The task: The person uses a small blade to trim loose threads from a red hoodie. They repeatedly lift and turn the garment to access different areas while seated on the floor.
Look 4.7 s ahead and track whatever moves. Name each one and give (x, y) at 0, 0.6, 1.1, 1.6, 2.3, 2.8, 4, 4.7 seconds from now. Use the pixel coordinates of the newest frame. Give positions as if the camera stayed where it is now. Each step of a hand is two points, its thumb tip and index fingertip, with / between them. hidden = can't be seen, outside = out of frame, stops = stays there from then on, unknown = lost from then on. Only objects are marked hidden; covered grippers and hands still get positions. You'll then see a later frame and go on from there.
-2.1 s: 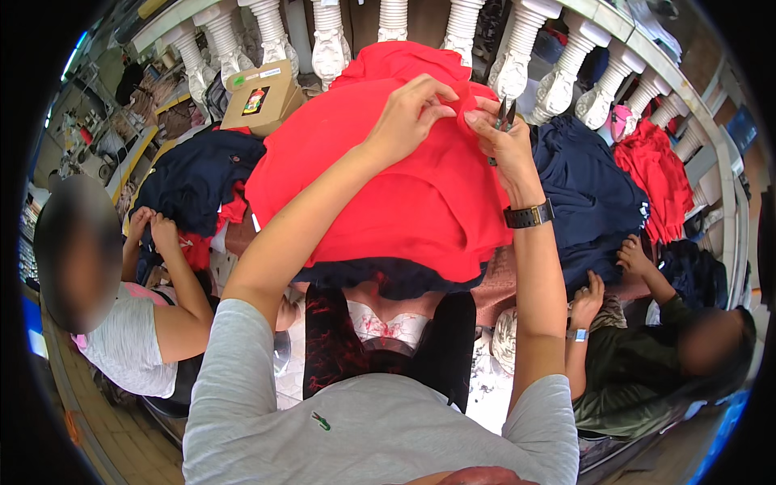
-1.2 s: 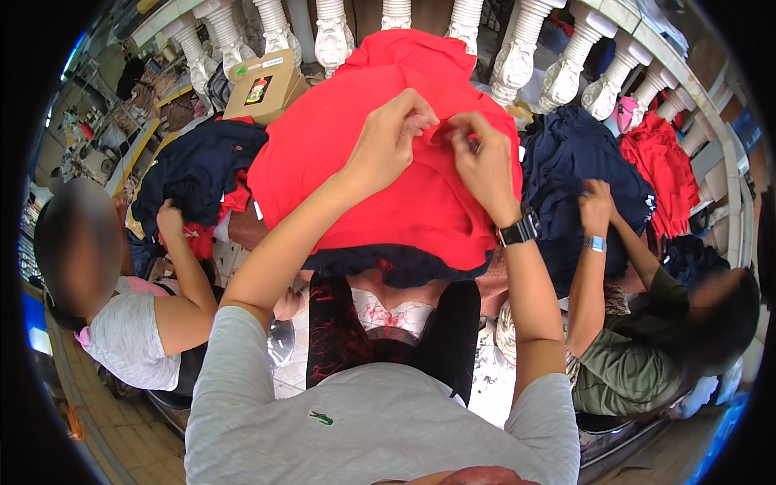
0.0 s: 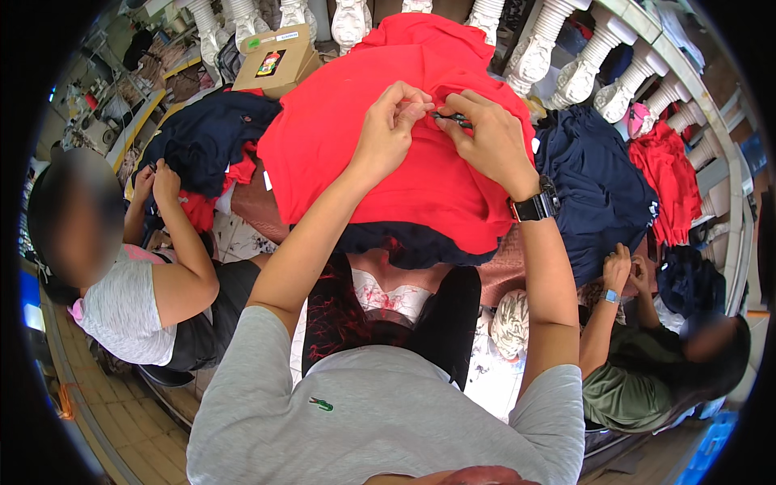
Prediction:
small black thread snips: (453, 118) (491, 117) (495, 117) (441, 88) (357, 57) (358, 87) (538, 82) (505, 92)
red shirt: (394, 148) (392, 149) (381, 153) (379, 155) (379, 129) (390, 134) (400, 154) (400, 142)
left hand: (420, 100)/(425, 104) (411, 126)/(409, 110) (257, 158)/(244, 149) (266, 130)/(259, 123) (312, 60)/(304, 29) (274, 66)/(283, 51) (331, 82)/(338, 71) (357, 165)/(360, 145)
right hand: (446, 120)/(448, 112) (470, 120)/(473, 97) (471, 117)/(478, 106) (442, 55)/(452, 41) (328, 62)/(336, 55) (335, 88)/(336, 82) (518, 77)/(520, 82) (484, 89)/(489, 98)

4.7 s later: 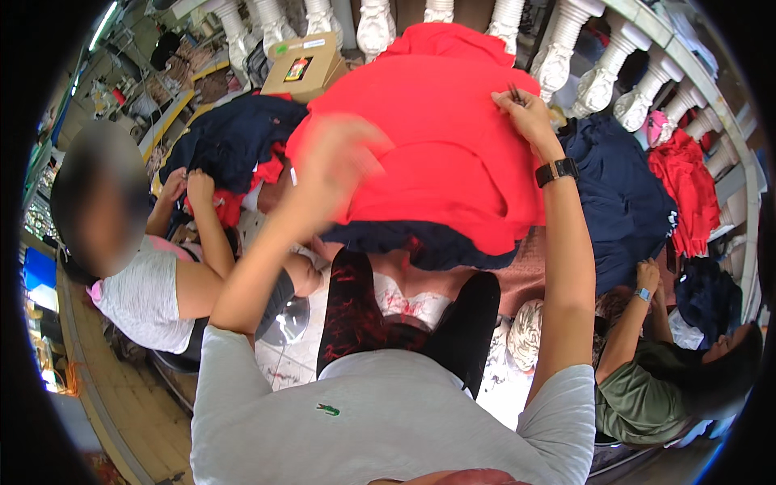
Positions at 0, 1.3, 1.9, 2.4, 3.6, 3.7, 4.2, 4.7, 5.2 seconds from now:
small black thread snips: (518, 97) (572, 27) (523, 239) (540, 271) (535, 219) (537, 223) (540, 232) (454, 123) (440, 80)
red shirt: (418, 148) (438, 16) (452, 49) stops
left hand: (374, 166)/(377, 148) (318, 16)/(318, 8) (331, 150)/(315, 135) (361, 193)/(355, 168) (524, 205)/(521, 192) (520, 200)/(511, 193) (441, 228)/(436, 242) (378, 337)/(376, 332) (407, 140)/(365, 109)
right hand: (498, 94)/(503, 103) (550, 27)/(550, 23) (496, 230)/(510, 231) (511, 261)/(523, 255) (512, 209)/(516, 203) (513, 213)/(516, 205) (519, 217)/(524, 212) (438, 123)/(445, 118) (397, 81)/(411, 87)

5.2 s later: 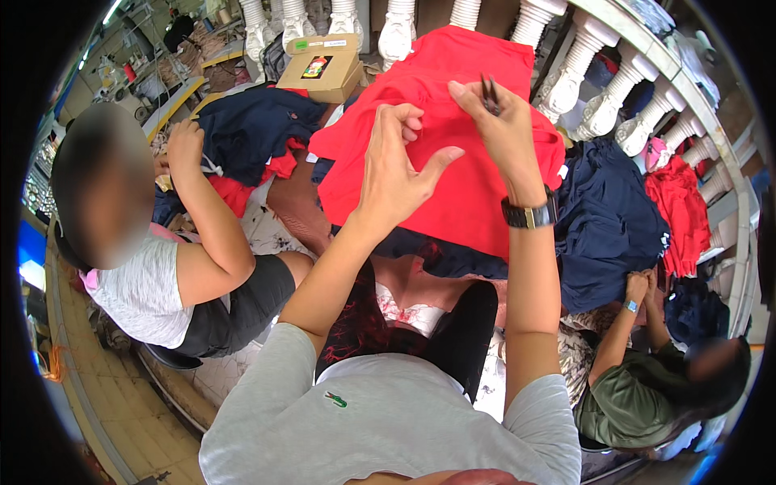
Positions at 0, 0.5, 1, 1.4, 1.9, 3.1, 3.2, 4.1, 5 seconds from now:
small black thread snips: (490, 98) (519, 178) (507, 227) (497, 232) (505, 231) (501, 220) (501, 220) (492, 222) (504, 227)
left hand: (455, 149)/(421, 113) (436, 163)/(431, 153) (454, 200)/(450, 184) (460, 206)/(456, 193) (452, 203)/(451, 203) (460, 212)/(461, 198) (459, 211)/(461, 200) (450, 196)/(448, 197) (461, 213)/(459, 206)
right hand: (453, 92)/(461, 100) (479, 162)/(482, 153) (488, 205)/(478, 212) (479, 209)/(470, 207) (492, 214)/(481, 214) (478, 202)/(470, 211) (478, 202)/(470, 211) (477, 205)/(464, 217) (485, 210)/(475, 212)

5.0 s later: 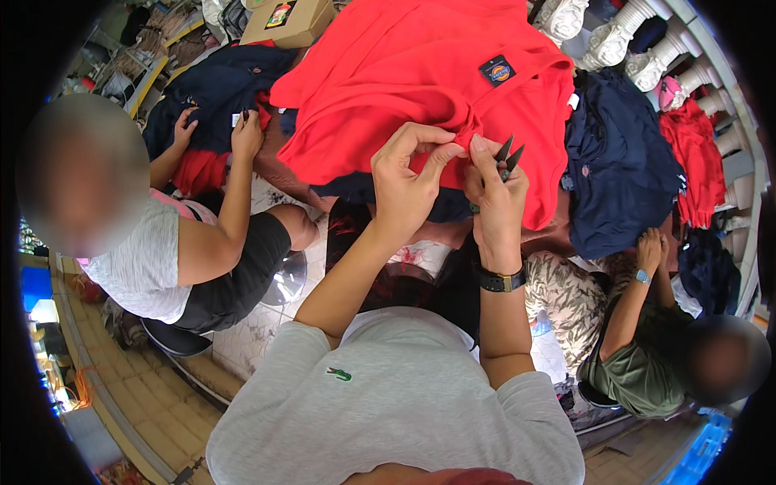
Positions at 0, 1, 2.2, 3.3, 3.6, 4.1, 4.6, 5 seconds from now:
small black thread snips: (504, 162) (472, 183) (523, 150) (476, 175) (480, 178) (480, 171) (491, 165) (514, 139)
red shirt: (424, 97) (437, 99) (443, 85) (438, 96) (437, 93) (434, 95) (427, 99) (423, 95)
left hand: (450, 148)/(446, 140) (451, 152)/(454, 153) (463, 171)/(454, 149) (458, 134)/(454, 134) (459, 135)/(454, 137) (459, 146)/(456, 147) (455, 155)/(447, 156) (454, 169)/(439, 156)
right hand: (478, 142)/(466, 145) (482, 154)/(458, 190) (497, 132)/(489, 137) (479, 147)/(458, 176) (480, 150)/(461, 179) (480, 138)/(469, 179) (498, 137)/(482, 172) (479, 122)/(489, 127)

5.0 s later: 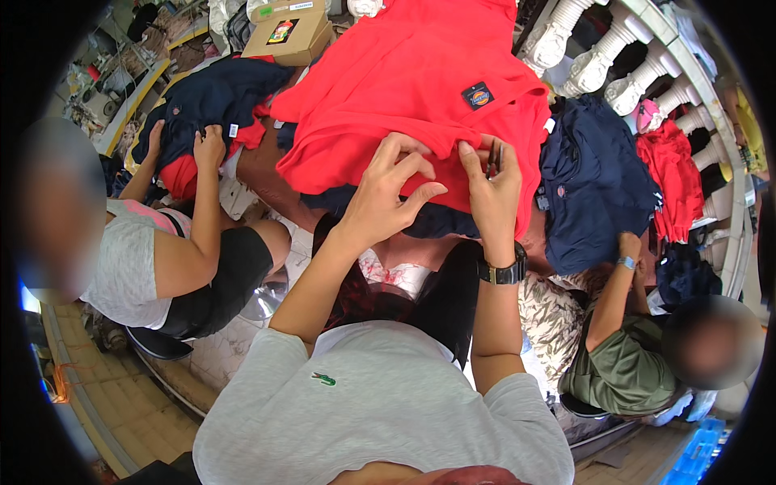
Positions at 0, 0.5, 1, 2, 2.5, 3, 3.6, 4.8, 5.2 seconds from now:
small black thread snips: (493, 160) (507, 157) (505, 164) (464, 180) (509, 156) (510, 159) (508, 161) hidden (504, 187)
left hand: (439, 186)/(426, 174) (427, 124)/(435, 104) (449, 136)/(449, 137) (450, 160)/(449, 161) (469, 181)/(448, 157) (455, 205)/(445, 204) (461, 174)/(453, 170) (446, 171)/(444, 169) (449, 178)/(445, 177)
right hand: (463, 145)/(471, 150) (494, 132)/(499, 147) (488, 144)/(490, 158) (469, 152)/(452, 183) (482, 138)/(479, 143) (490, 138)/(483, 140) (488, 136)/(485, 146) (481, 175)/(473, 189) (480, 173)/(481, 153)

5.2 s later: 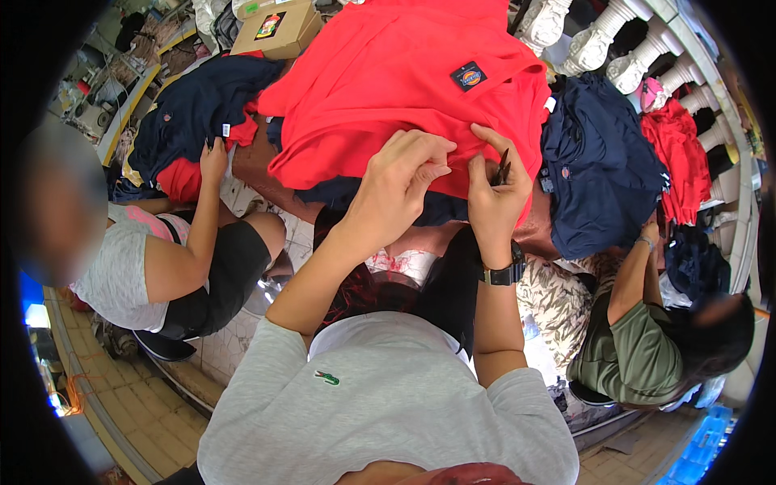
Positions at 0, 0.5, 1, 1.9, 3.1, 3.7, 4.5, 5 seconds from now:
small black thread snips: (501, 171) (466, 206) (478, 192) (481, 87) (489, 100) (483, 113) (456, 139) (440, 156)
left hand: (441, 165)/(436, 164) (441, 178)/(439, 178) (429, 227)/(426, 216) (363, 88)/(364, 23) (414, 105)/(420, 100) (408, 97)/(415, 98) (414, 111)/(420, 118) (426, 135)/(421, 136)
right hand: (474, 158)/(474, 136) (475, 177)/(450, 204) (488, 161)/(467, 195) (426, 84)/(445, 46) (465, 80)/(450, 88) (455, 98)/(449, 95) (479, 124)/(447, 146) (447, 133)/(428, 172)

